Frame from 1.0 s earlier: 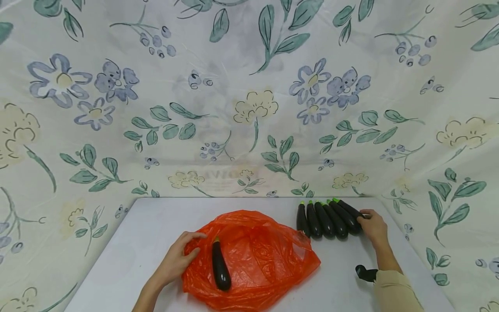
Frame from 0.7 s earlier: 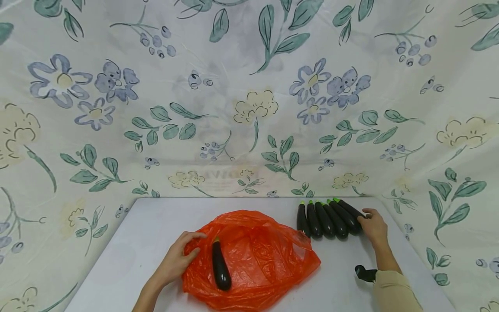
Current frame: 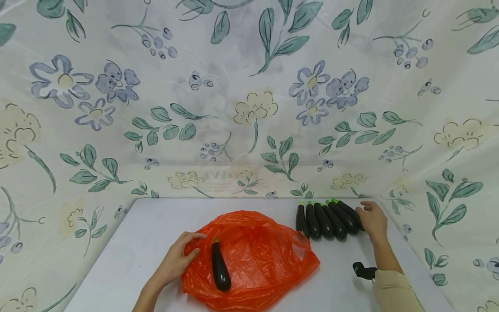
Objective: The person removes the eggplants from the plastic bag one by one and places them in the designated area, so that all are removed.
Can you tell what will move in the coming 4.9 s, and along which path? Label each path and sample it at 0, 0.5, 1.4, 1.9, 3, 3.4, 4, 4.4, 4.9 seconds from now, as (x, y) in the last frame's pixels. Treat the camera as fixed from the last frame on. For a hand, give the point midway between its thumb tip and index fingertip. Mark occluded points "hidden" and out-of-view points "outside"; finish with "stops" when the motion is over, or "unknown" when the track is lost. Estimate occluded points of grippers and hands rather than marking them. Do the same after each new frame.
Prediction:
dark purple eggplant: (220, 266) (220, 266) (220, 266) (220, 266) (222, 266) (222, 266) (226, 260) (229, 256) (237, 250)
red plastic bag: (249, 258) (249, 259) (250, 259) (250, 259) (252, 255) (252, 254) (252, 248) (251, 243) (245, 269)
right hand: (346, 204) (322, 196) (276, 212) (253, 227) (207, 275) (207, 275) (215, 268) (222, 265) (234, 258)

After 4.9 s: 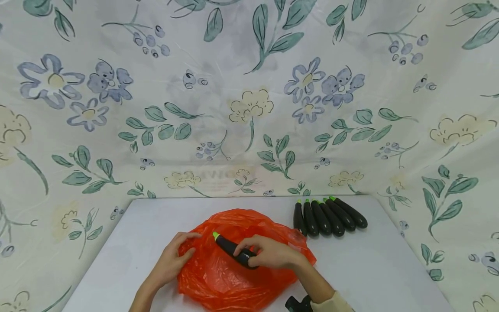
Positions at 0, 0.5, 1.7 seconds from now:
dark purple eggplant: (234, 250) (248, 239) (281, 217)
red plastic bag: (242, 269) (239, 260) (236, 260)
right hand: (231, 257) (243, 246) (266, 219)

